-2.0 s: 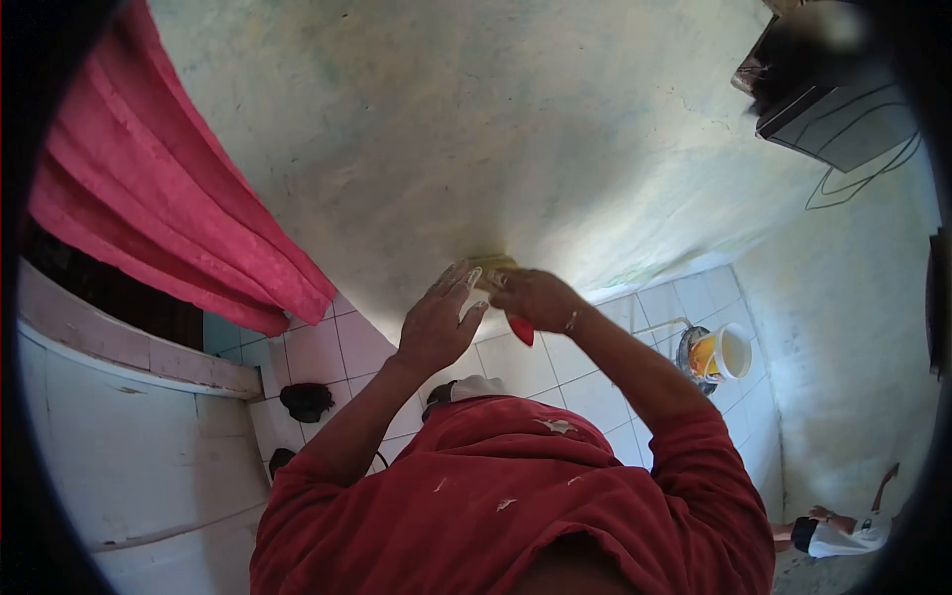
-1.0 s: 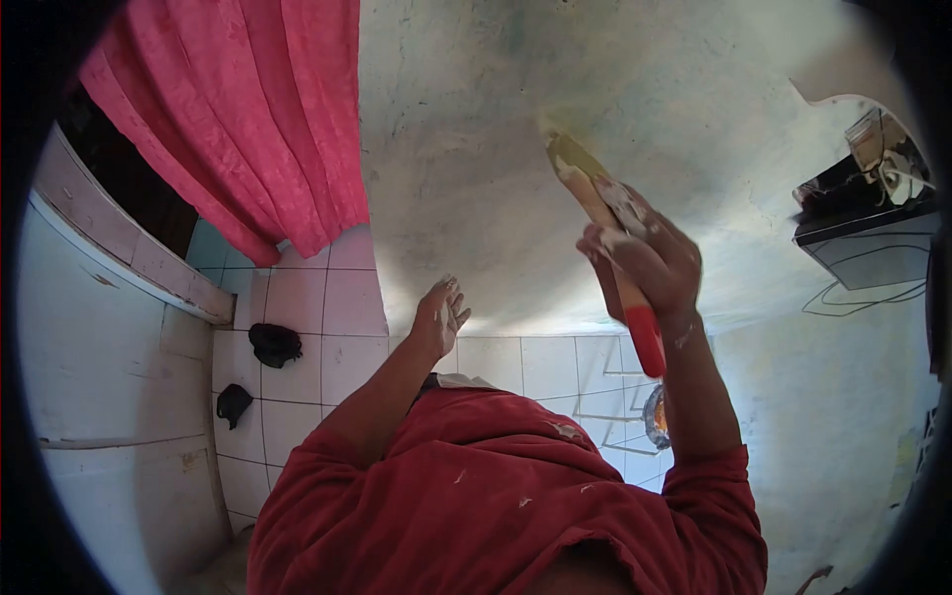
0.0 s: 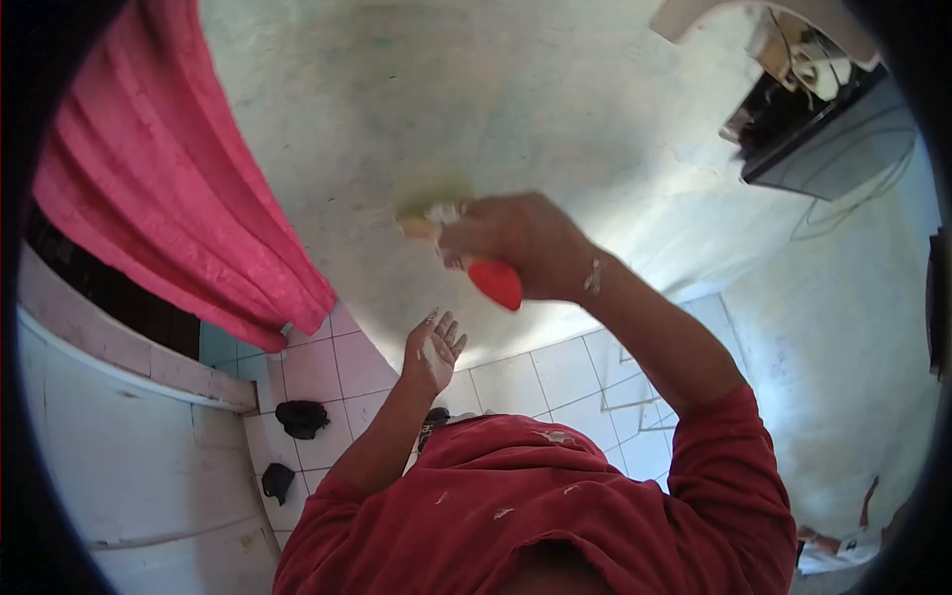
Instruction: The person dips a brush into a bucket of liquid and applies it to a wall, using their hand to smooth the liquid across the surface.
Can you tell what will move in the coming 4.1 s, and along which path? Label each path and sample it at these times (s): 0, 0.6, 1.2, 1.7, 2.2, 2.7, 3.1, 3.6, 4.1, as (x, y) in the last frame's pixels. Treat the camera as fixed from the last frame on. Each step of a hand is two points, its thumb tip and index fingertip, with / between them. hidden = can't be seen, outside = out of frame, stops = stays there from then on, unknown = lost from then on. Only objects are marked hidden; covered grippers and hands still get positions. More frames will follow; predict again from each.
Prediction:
wide wooden paintbrush with red handle tip: (454, 241) (559, 308) (609, 281) (664, 220) (728, 223) (643, 325) (721, 357) (779, 401) (730, 380)
left hand: (430, 318)/(439, 308) (472, 325)/(474, 309) (523, 334)/(519, 318) (564, 288)/(559, 273) (604, 317)/(590, 306) (623, 339)/(611, 329) (649, 311)/(642, 309) (705, 331)/(694, 325) (712, 367)/(705, 367)
right hand: (469, 270)/(459, 250) (560, 327)/(560, 322) (610, 302)/(611, 295) (657, 248)/(660, 242) (720, 247)/(722, 240) (642, 339)/(637, 331) (730, 352)/(726, 349) (785, 397)/(782, 396) (728, 378)/(725, 378)

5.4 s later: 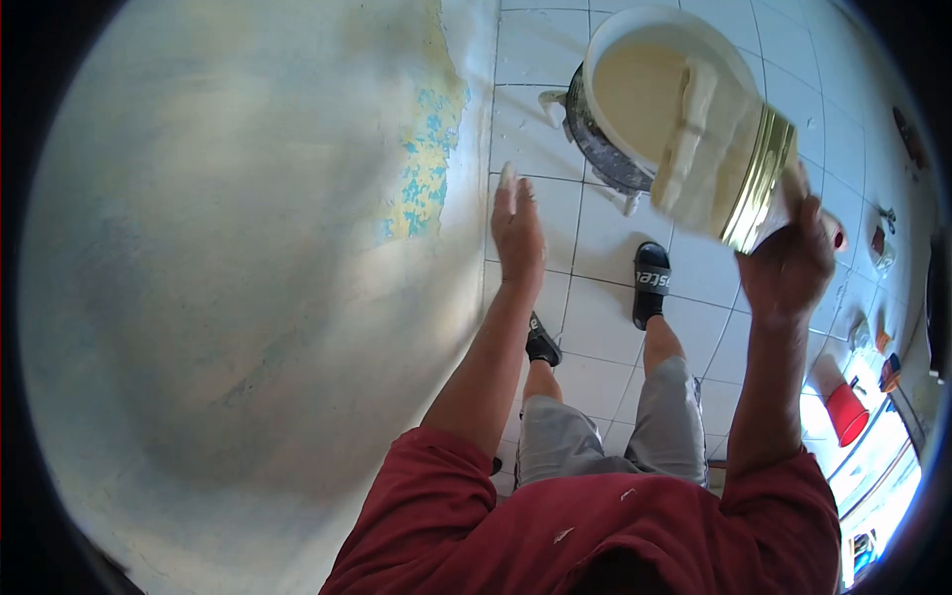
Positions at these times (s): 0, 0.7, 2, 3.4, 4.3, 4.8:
wide wooden paintbrush with red handle tip: (766, 186) (468, 172) (492, 182) (502, 194) (502, 223) (507, 151)
left hand: (526, 183)/(511, 168) (440, 217)/(417, 212) unknown
right hand: (818, 204)/(785, 162) (474, 168)/(473, 158) (487, 182)/(490, 177) (497, 194)/(498, 193) (498, 221)/(499, 222) (502, 149)/(505, 148)

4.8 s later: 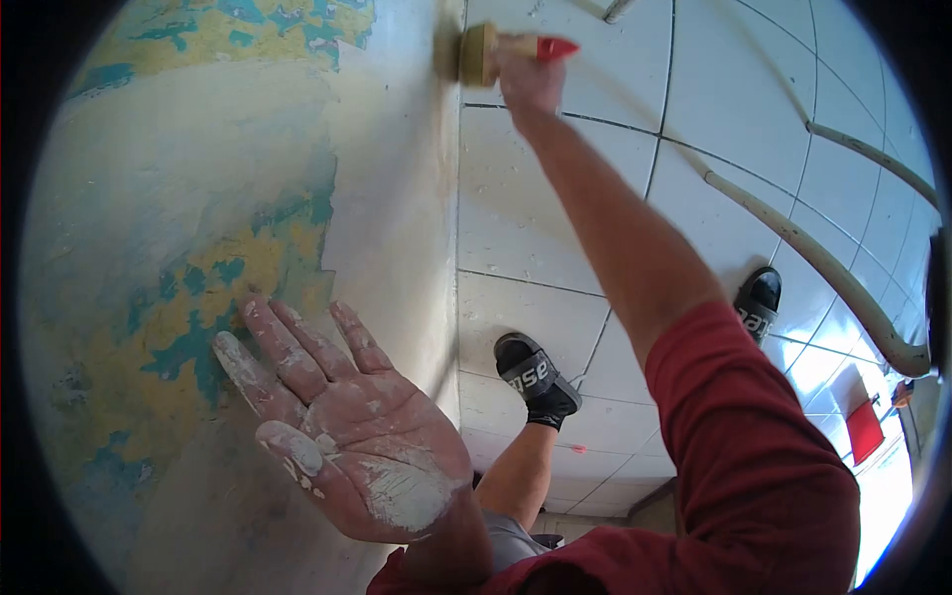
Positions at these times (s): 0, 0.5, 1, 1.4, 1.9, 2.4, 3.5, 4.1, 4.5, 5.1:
wide wooden paintbrush with red handle tip: (507, 52) (516, 282) outside hidden hidden hidden (546, 121) (504, 110) (506, 120) hidden
right hand: (496, 47)/(504, 46) (511, 287)/(515, 273) outside unknown

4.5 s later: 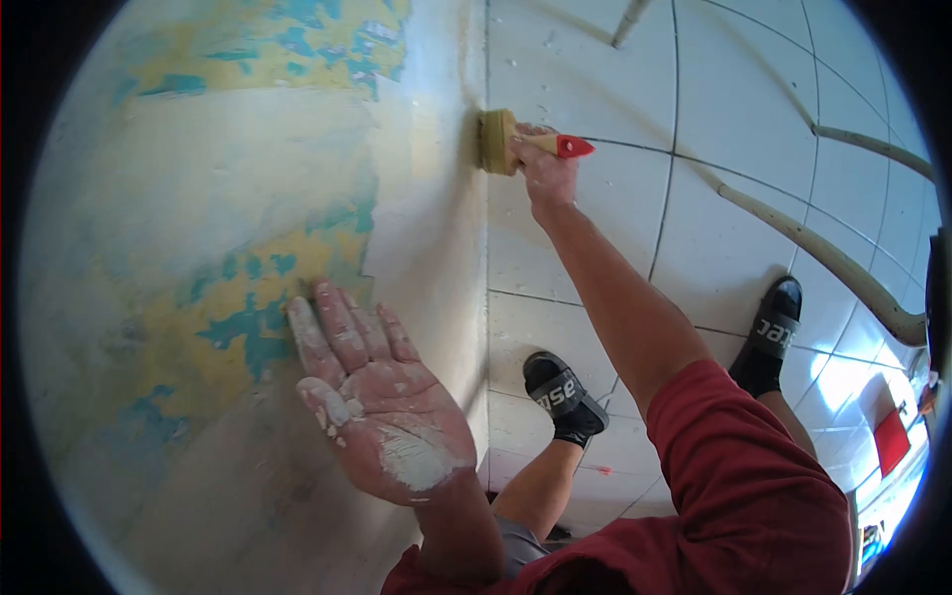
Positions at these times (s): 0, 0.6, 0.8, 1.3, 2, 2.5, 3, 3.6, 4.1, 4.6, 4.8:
wide wooden paintbrush with red handle tip: (527, 143) (160, 144) (181, 111) (528, 184) (517, 191) (467, 198) (379, 212) (477, 161) hidden (807, 549) hidden
left hand: (292, 398)/(300, 305) (282, 417)/(286, 320) (289, 427)/(289, 330) (284, 441)/(293, 338) unknown
right hand: (511, 143)/(520, 130) (122, 146)/(181, 49) (172, 72)/(218, 7) (521, 184)/(529, 171) (510, 187)/(515, 176) (483, 194)/(484, 172) (341, 224)/(355, 200) (459, 152)/(471, 142) unknown

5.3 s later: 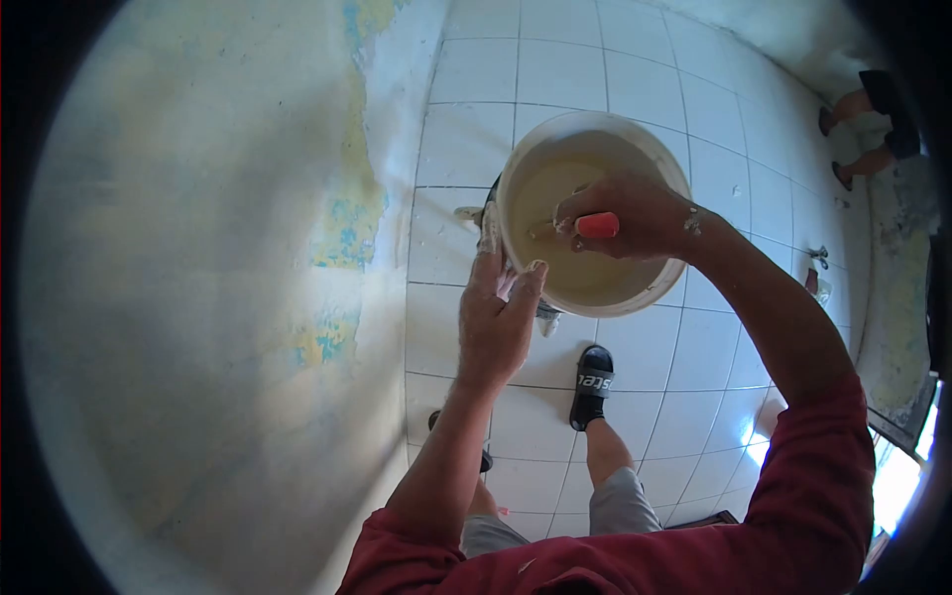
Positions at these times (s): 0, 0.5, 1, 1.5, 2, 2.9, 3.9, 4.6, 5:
wide wooden paintbrush with red handle tip: (573, 226) (671, 198) (570, 427) (404, 323) (377, 330) (305, 365) (365, 336) (348, 369) (368, 363)
left hand: (537, 265)/(523, 233) (528, 275)/(503, 240) (342, 359)/(330, 339) (357, 397)/(341, 379) (340, 387)/(326, 370) (330, 407)/(311, 390) (335, 423)/(325, 399) (372, 398)/(373, 384) (371, 404)/(371, 385)
right hand: (585, 244)/(573, 230) (700, 191)/(685, 163) (602, 433)/(593, 399) (409, 322)/(411, 314) (369, 335)/(373, 321) (295, 374)/(294, 359) (366, 338)/(370, 327) (359, 375)/(360, 368) (363, 371)/(361, 365)

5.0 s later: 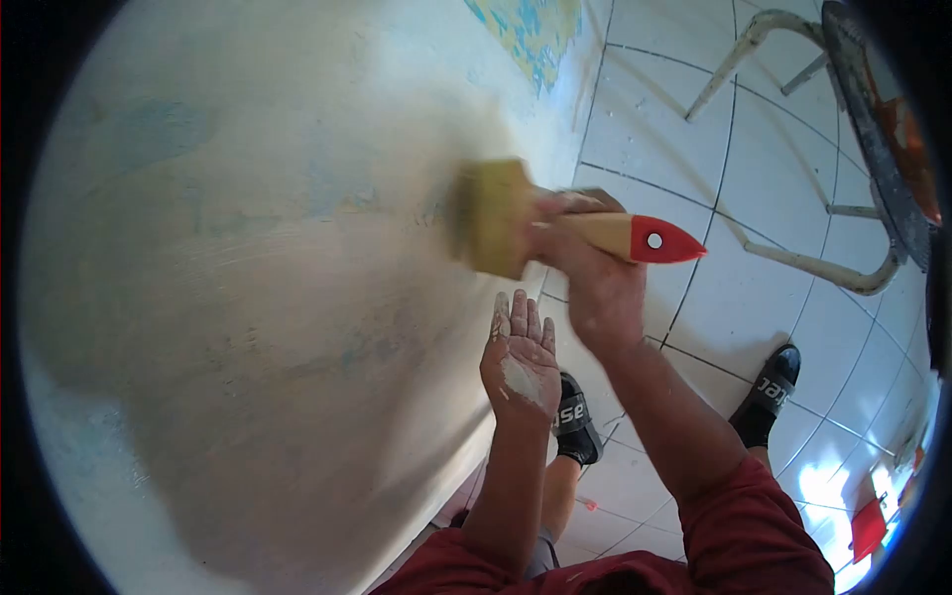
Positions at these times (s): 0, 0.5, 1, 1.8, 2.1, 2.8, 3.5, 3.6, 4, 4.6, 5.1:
wide wooden paintbrush with red handle tip: (553, 226) (525, 205) (545, 205) (529, 198) (571, 236) (602, 229) (615, 204) (596, 247) (579, 251) (551, 236) (560, 231)
left hand: (504, 332)/(505, 294) (488, 315)/(498, 283) (511, 346)/(519, 311) (491, 364)/(500, 331) (499, 364)/(507, 330) (514, 360)/(511, 322) unknown
right hand: (534, 244)/(535, 226) (533, 215)/(538, 185) (551, 198)/(559, 170) (528, 249)/(536, 232) (575, 231)/(582, 224) (596, 227)/(601, 225) (619, 195)/(620, 194) (597, 240)/(599, 242) (570, 247)/(575, 243) (566, 238)/(574, 217) (541, 231)/(547, 212)

